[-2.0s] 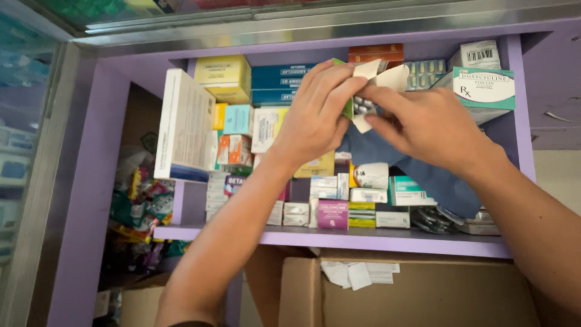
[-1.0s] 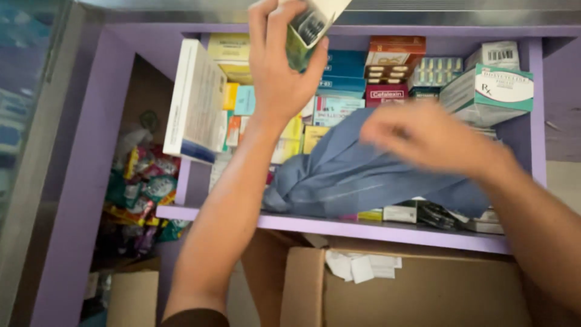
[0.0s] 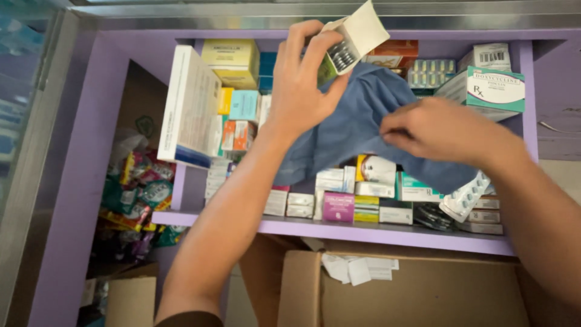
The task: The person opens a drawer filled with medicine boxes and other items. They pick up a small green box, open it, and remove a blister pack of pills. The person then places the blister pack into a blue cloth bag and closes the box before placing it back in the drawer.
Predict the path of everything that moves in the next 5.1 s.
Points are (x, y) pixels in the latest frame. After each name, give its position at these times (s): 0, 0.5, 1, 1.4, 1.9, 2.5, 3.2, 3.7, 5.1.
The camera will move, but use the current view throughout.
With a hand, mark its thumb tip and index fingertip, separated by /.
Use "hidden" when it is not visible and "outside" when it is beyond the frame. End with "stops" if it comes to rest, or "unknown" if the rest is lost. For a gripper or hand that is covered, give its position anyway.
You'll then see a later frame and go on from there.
small green medicine box: (341, 51) (372, 66) (372, 86) (367, 97) (390, 100) (400, 67) (379, 82) (381, 82) (351, 92)
blue cloth bag: (363, 123) (384, 163) (390, 172) (390, 172) (392, 170) (397, 171) stops
bunch of silver blister packs: (342, 56) (374, 70) (375, 96) (374, 125) (374, 152) (381, 140) stops
left hand: (346, 70)/(337, 37) (353, 91)/(365, 55) (351, 105)/(387, 70) (325, 104)/(352, 38) (343, 123)/(362, 114) (340, 105)/(361, 51) (363, 103)/(370, 57) (379, 107)/(380, 56) (342, 73)/(347, 52)
right hand: (384, 145)/(386, 136) (392, 112)/(391, 95) (434, 49)/(395, 68) (384, 102)/(369, 80) (398, 129)/(388, 87) (411, 69)/(408, 31) (385, 111)/(402, 62) (403, 78)/(410, 63) (385, 150)/(365, 137)

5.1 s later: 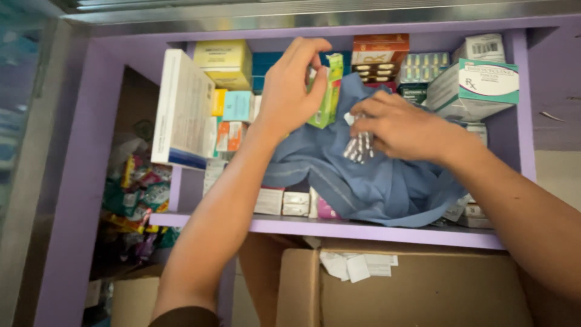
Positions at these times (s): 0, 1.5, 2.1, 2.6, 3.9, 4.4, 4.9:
small green medicine box: (328, 93) (308, 70) (308, 70) (308, 70) (308, 70) (341, 87) (362, 65)
silver pill blister pack: (361, 144) (358, 58) (370, 117) (369, 142) (387, 56) (388, 43) (382, 85)
left hand: (326, 72)/(329, 51) (360, 69)/(354, 65) (361, 118)/(361, 79) (369, 160)/(369, 110) (337, 75)/(330, 41) (337, 98)/(330, 67) (334, 87)/(345, 65)
right hand: (375, 147)/(354, 135) (372, 88)/(375, 91) (374, 147)/(365, 154) (376, 179)/(363, 183) (387, 93)/(393, 89) (409, 61)/(415, 55) (403, 89)/(410, 85)

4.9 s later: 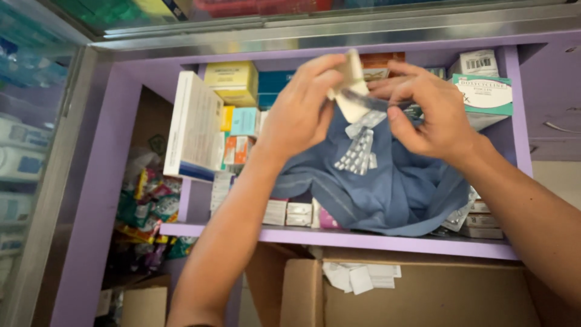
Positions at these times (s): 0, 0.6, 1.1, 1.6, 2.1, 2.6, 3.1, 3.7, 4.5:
small green medicine box: (349, 85) (333, 99) (320, 100) (321, 99) (340, 98) (340, 90) stops
silver pill blister pack: (372, 102) (376, 106) (375, 75) (349, 101) (352, 95) hidden hidden hidden hidden
left hand: (329, 104)/(338, 84) (322, 119)/(328, 105) (310, 112)/(319, 110) (328, 114)/(327, 119) (324, 105)/(335, 100) (344, 109)/(332, 63) (335, 102)/(339, 68) (340, 103)/(341, 69) (341, 103)/(338, 66)
right hand: (392, 105)/(398, 101) (393, 110)/(382, 101) (402, 86)/(408, 81) (359, 131)/(347, 122) (358, 135)/(360, 113) (366, 121)/(344, 92) (353, 134)/(340, 104) (352, 138)/(350, 109) (349, 139)/(345, 112)

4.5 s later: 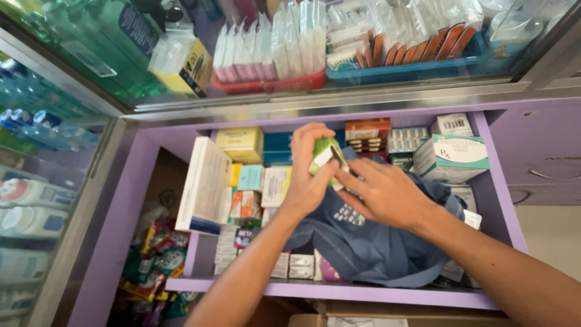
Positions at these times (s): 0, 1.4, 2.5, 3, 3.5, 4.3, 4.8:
small green medicine box: (328, 159) (331, 140) (308, 139) (321, 143) (340, 153) (331, 158) (335, 160)
silver pill blister pack: hidden hidden (355, 194) (341, 160) (345, 165) hidden hidden
left hand: (333, 165)/(329, 135) (334, 167)/(321, 125) (312, 148)/(301, 128) (324, 154)/(316, 136) (337, 165)/(340, 150) (338, 166)/(327, 148) (329, 172)/(331, 145)
right hand: (342, 195)/(338, 172) (352, 178)/(344, 146) (356, 194)/(351, 186) (366, 177)/(355, 173) (358, 177)/(348, 167) (352, 220)/(356, 201) (352, 212)/(353, 197)

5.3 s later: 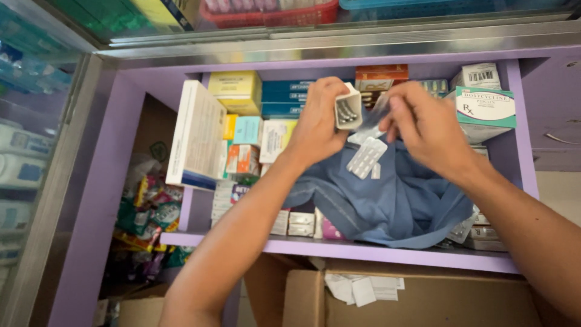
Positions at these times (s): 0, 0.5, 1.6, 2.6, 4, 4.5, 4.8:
small green medicine box: (348, 107) (360, 107) (356, 103) (357, 105) (349, 107) (338, 103) (338, 104)
silver pill blister pack: (378, 112) (377, 109) (382, 103) (384, 98) (370, 122) (353, 115) (352, 112)
left hand: (342, 124)/(345, 88) (356, 134)/(363, 94) (354, 124)/(352, 84) (358, 125)/(356, 86) (355, 124)/(351, 85) (358, 116)/(343, 84) (351, 114)/(343, 85)
right hand: (389, 108)/(385, 104) (403, 86)/(400, 87) (382, 119)/(386, 73) (375, 128)/(384, 71) (378, 141)/(358, 91) (357, 148)/(357, 120) (355, 144)/(355, 121)

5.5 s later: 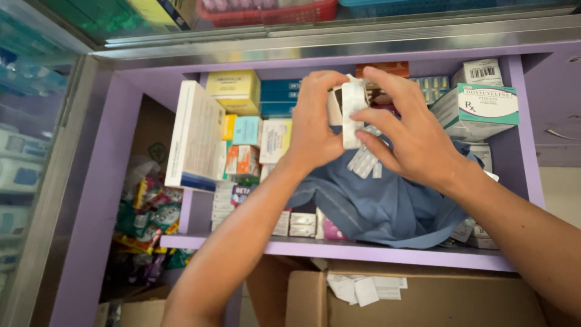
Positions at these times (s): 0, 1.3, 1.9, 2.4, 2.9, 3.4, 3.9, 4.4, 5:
small green medicine box: (338, 103) (364, 102) (342, 101) (343, 106) (344, 107) (344, 107) (355, 106) (350, 90) (352, 101)
silver pill blister pack: (353, 114) (347, 121) (366, 109) (366, 115) (366, 119) (366, 119) (396, 84) (376, 130) (360, 115)
left hand: (365, 121)/(344, 81) (364, 126)/(363, 83) (348, 115)/(338, 80) (348, 116)/(342, 83) (350, 118)/(344, 85) (349, 118)/(345, 85) (347, 120)/(348, 86) (348, 120)/(357, 90) (345, 117)/(351, 82)
right hand: (358, 139)/(357, 115) (359, 143)/(355, 109) (377, 117)/(387, 117) (373, 123)/(387, 125) (371, 129)/(385, 129) (372, 128)/(386, 128) (400, 103)/(404, 102) (379, 129)/(394, 115) (379, 124)/(374, 117)

